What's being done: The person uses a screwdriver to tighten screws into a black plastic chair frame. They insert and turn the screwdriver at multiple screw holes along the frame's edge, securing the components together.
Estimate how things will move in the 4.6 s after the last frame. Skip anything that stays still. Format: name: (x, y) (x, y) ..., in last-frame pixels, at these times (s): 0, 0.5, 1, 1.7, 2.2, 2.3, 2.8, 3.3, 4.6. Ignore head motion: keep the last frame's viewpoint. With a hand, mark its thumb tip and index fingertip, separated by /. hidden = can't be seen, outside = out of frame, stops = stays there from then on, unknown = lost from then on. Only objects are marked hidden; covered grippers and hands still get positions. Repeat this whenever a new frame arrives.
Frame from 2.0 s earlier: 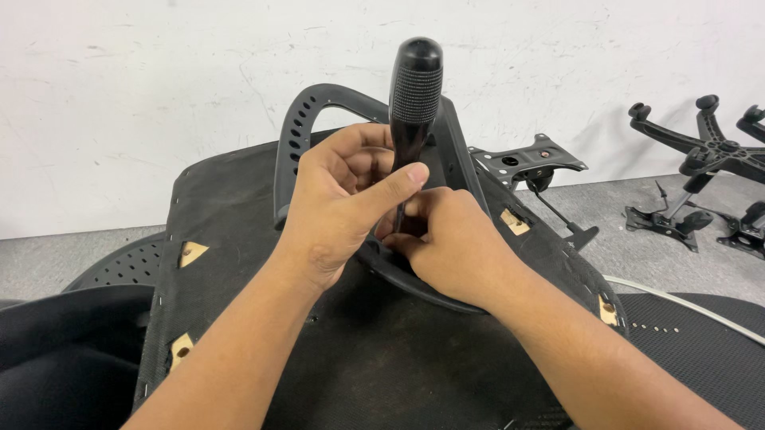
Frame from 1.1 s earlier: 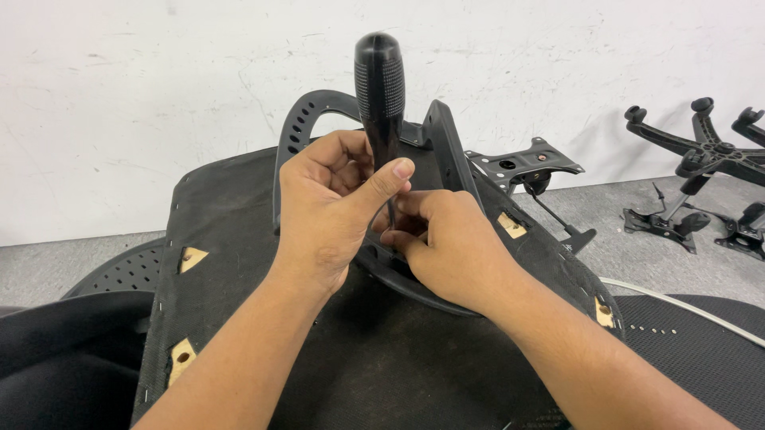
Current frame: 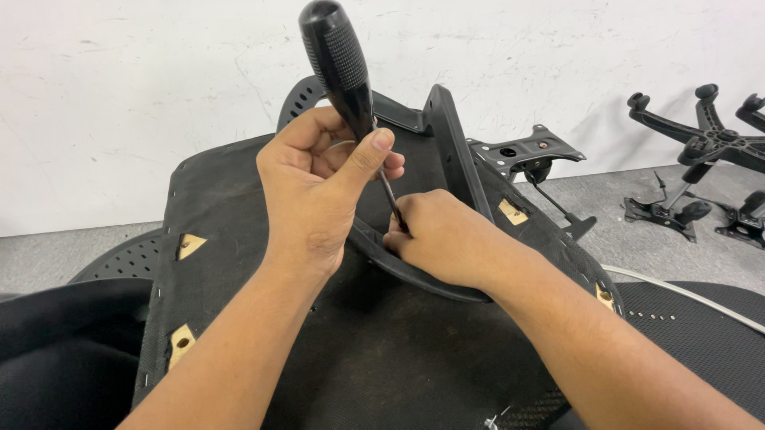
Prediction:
black-handled screwdriver: (357, 113) (366, 113) (381, 118) (398, 121) (402, 124) (401, 126) (400, 125) (408, 127) (399, 130)
left hand: (388, 136)/(376, 123) (394, 137)/(382, 134) (389, 142)/(400, 127) (412, 162)/(401, 146) (406, 159)/(404, 163) (417, 162)/(388, 170) (405, 162)/(407, 151) (404, 159)/(415, 138) (414, 159)/(413, 161)
right hand: (387, 240)/(406, 244) (380, 225)/(393, 224) (390, 218)/(392, 215) (388, 223)/(396, 226) (385, 220)/(391, 231) (388, 223)/(388, 227) (386, 221)/(386, 224) (389, 222)/(402, 233) (391, 225)/(394, 229)

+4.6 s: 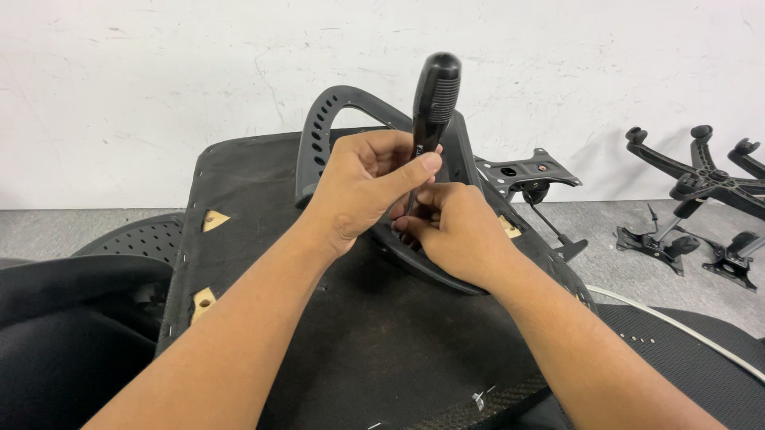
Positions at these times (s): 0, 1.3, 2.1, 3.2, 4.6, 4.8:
black-handled screwdriver: (427, 136) (430, 128) (386, 109) (411, 126) (473, 152) (472, 157)
left hand: (437, 162)/(434, 165) (424, 158)/(432, 143) (401, 137)/(401, 110) (420, 151)/(427, 142) (434, 268)/(385, 241) (432, 273)/(390, 239)
right hand: (406, 220)/(408, 224) (412, 205)/(402, 210) (405, 238)/(412, 237) (417, 189)/(421, 173) (491, 105)/(492, 100) (485, 113)/(489, 107)

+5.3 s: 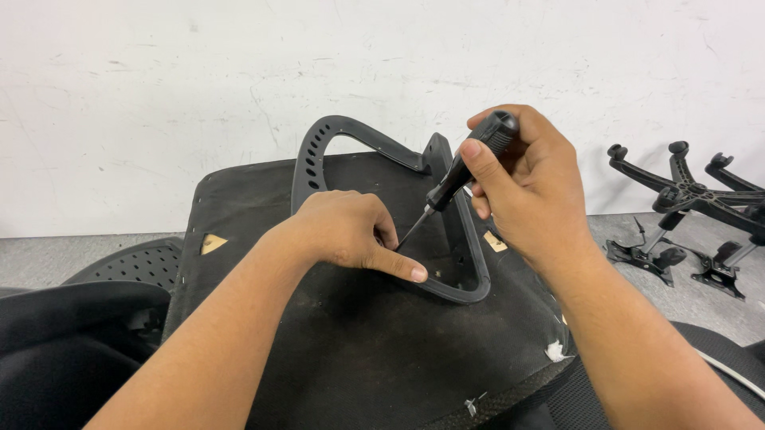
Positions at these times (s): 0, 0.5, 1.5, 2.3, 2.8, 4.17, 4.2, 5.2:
black-handled screwdriver: (453, 180) (446, 180) (435, 175) (434, 171) (443, 176) (446, 180) stops
left hand: (421, 291)/(379, 256) (422, 290)/(378, 256) (418, 290)/(378, 250) (419, 296)/(381, 254) (420, 294)/(382, 254) (399, 254)/(404, 231) (400, 255)/(404, 232) (405, 261)/(405, 239)
right hand: (465, 142)/(468, 131) (447, 156)/(467, 135) (414, 147)/(451, 110) (454, 129)/(452, 82) (466, 130)/(462, 89) (462, 135)/(471, 97) (460, 135)/(473, 98) (451, 143)/(478, 92)

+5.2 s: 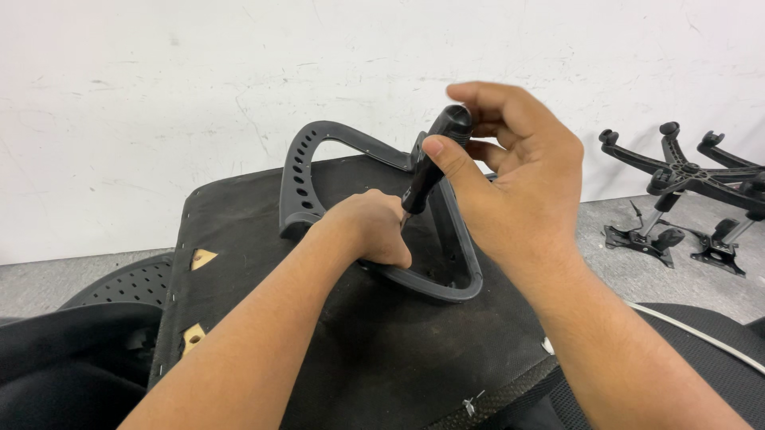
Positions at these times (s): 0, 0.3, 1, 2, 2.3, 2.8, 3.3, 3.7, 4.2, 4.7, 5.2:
black-handled screwdriver: (424, 179) (423, 179) (435, 173) (404, 162) (398, 159) (359, 139) (342, 136) (341, 135) (342, 143) (441, 175) (616, 246)
small metal screw: hidden hidden hidden hidden hidden (389, 233) (394, 232) (399, 228) (431, 211) (513, 216) hidden
left hand: (394, 261)/(393, 239) (395, 259)/(392, 235) (393, 257)/(394, 236) (431, 210)/(389, 235) (432, 183)/(386, 233) (401, 149)/(383, 210) (392, 142)/(385, 213) (394, 140)/(389, 214) (411, 140)/(410, 197) (513, 166)/(496, 217) (639, 215)/(608, 265)
right hand: (426, 140)/(449, 87) (440, 134)/(460, 78) (442, 130)/(461, 89) (392, 107)/(409, 70) (422, 93)/(418, 74) (413, 227)/(405, 216) (397, 241)/(397, 224) (403, 238)/(403, 223) (439, 213)/(431, 205) (522, 213)/(516, 204) (613, 235)/(607, 232)

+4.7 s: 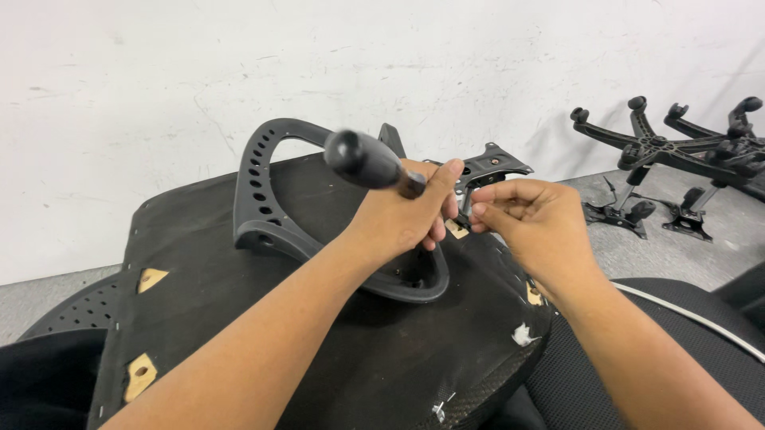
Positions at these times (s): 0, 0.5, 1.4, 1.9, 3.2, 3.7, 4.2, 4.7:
black-handled screwdriver: (392, 174) (572, 235) (574, 199) (581, 207) (585, 219) stops
left hand: (462, 161)/(450, 214) (592, 204)/(566, 254) (596, 199)/(599, 230) (608, 202)/(607, 234) (615, 210)/(607, 251) stops
right hand: (479, 207)/(474, 198) (573, 224)/(567, 221) (632, 275)/(632, 268) (629, 297)/(626, 290) (614, 294)/(609, 283) (617, 289)/(622, 290) (621, 296)/(627, 301) (618, 293)/(627, 301)

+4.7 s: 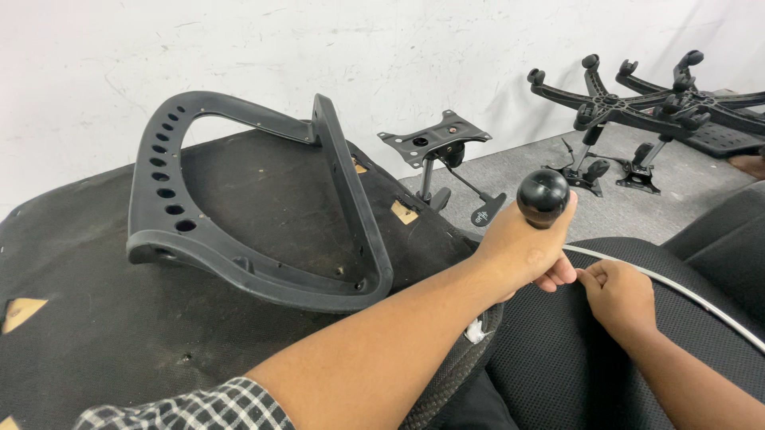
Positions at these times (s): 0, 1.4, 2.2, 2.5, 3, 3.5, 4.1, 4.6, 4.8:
left hand: (574, 195)/(569, 233) (578, 197)/(573, 235) (577, 197)/(573, 240) stops

